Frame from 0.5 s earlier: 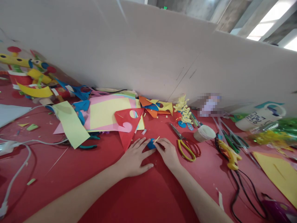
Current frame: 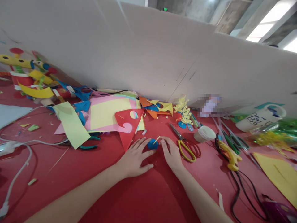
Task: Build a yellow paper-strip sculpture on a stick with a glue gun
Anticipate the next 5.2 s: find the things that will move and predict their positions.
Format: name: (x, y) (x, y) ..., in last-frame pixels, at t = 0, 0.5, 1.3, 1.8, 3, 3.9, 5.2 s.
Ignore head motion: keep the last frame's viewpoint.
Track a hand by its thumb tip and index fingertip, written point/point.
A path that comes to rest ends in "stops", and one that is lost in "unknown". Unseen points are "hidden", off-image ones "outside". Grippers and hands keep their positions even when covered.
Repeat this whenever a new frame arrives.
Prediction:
blue disc with wooden stick: (153, 144) (154, 143) (155, 134) stops
pale yellow paper strip: (72, 124) (72, 124) (72, 124) (66, 119) (134, 170) (135, 164) (136, 160)
left hand: (152, 166)/(156, 151) (152, 166)/(156, 149) (111, 129)/(106, 125) (78, 137)/(78, 138) (146, 180)/(148, 165) (146, 179)/(147, 174) (141, 165)/(139, 164)
right hand: (162, 141)/(158, 140) (162, 144)/(159, 144) (162, 145)/(168, 157) (159, 147)/(156, 144) (168, 162)/(164, 163) (161, 173)/(161, 170) (166, 168)/(169, 172)

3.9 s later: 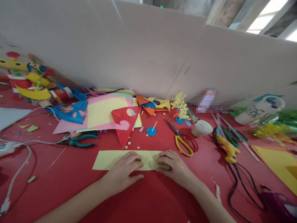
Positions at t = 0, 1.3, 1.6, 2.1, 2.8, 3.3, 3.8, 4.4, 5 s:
pale yellow paper strip: (131, 160) (133, 156) stops
left hand: (143, 174)/(144, 169) (137, 160)/(135, 160) (136, 161)/(136, 158) (136, 160)/(141, 159) (152, 186)/(156, 165) (151, 186)/(155, 165) (151, 187)/(155, 165) (151, 187)/(156, 165) (134, 157)/(135, 159)
right hand: (157, 168)/(157, 165) (163, 163)/(166, 167) (163, 161)/(170, 167) (164, 162)/(169, 166) (163, 162)/(169, 166) (168, 160)/(170, 162) (157, 162)/(164, 155) (171, 159)/(168, 155) (158, 160)/(157, 162)

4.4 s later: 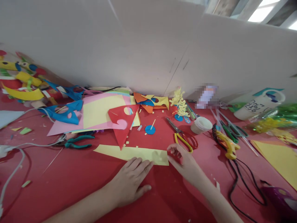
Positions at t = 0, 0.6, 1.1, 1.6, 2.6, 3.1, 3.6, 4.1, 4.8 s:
pale yellow paper strip: (132, 154) (132, 154) (132, 155) (133, 154) (138, 158) (144, 159) stops
left hand: (150, 187)/(155, 164) (132, 157)/(133, 159) (131, 159)/(134, 158) (133, 160)/(138, 164) (143, 165)/(149, 167) (139, 167)/(141, 164) (130, 166)/(133, 162) (129, 168)/(141, 170) (127, 168)/(142, 171)
right hand: (170, 157)/(167, 153) (157, 159)/(156, 161) (157, 159)/(154, 161) (156, 165)/(142, 164) (166, 157)/(159, 158) (155, 162)/(154, 163) (155, 162)/(154, 164) (154, 164)/(146, 165) (159, 165)/(146, 168)

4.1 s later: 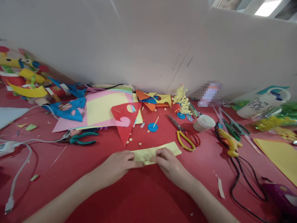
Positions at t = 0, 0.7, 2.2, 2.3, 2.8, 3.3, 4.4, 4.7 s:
left hand: (133, 165)/(145, 166) (131, 165)/(146, 167) (121, 166)/(132, 169) (120, 166)/(133, 170) (117, 167)/(130, 169) (112, 170)/(118, 172) (107, 173)/(123, 172) (105, 172)/(120, 170)
right hand: (158, 160)/(150, 161) (162, 161)/(150, 164) (147, 164)/(138, 164) (147, 165)/(135, 166) (155, 169)/(140, 166) (147, 168)/(134, 166) (137, 174)/(124, 169) (139, 174)/(125, 168)

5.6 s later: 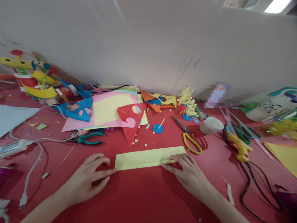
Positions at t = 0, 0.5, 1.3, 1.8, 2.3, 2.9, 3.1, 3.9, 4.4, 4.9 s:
pale yellow paper strip: (151, 158) (151, 157) (152, 157) (151, 159) (155, 136) (165, 162) (163, 161) (152, 136) (156, 142) (146, 128)
left hand: (104, 174)/(117, 170) (103, 174)/(116, 170) (123, 176)/(133, 172) (126, 170)/(136, 167) (117, 124)/(138, 116) (165, 151)/(167, 137) (164, 153)/(168, 139) (157, 136)/(160, 136) (156, 133)/(157, 132) (147, 126)/(142, 118)
right hand: (178, 167)/(163, 164) (194, 165)/(180, 160) (200, 164)/(189, 158) (153, 172)/(149, 164) (172, 146)/(174, 146) (174, 131)/(169, 135) (170, 128)/(171, 132) (169, 134)/(166, 141) (166, 132)/(167, 136) (162, 134)/(165, 143)

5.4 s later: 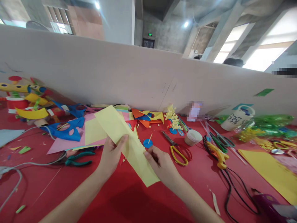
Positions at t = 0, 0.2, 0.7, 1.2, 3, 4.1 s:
pale yellow paper strip: (128, 144) (126, 144) (123, 141) (120, 138) (101, 131) (96, 127)
scissors with yellow and red handles: (176, 148) (176, 148) (176, 148) (176, 148) (159, 172) (151, 174)
left hand: (127, 135)/(125, 129) (126, 135)/(123, 128) (123, 134)/(120, 127) (121, 132)/(118, 126) (102, 121)/(101, 120) (97, 121)/(99, 119)
right hand: (145, 153)/(148, 161) (147, 152)/(148, 159) (148, 154)/(148, 158) (148, 153)/(148, 157) (155, 172)/(159, 186) (145, 176)/(154, 188)

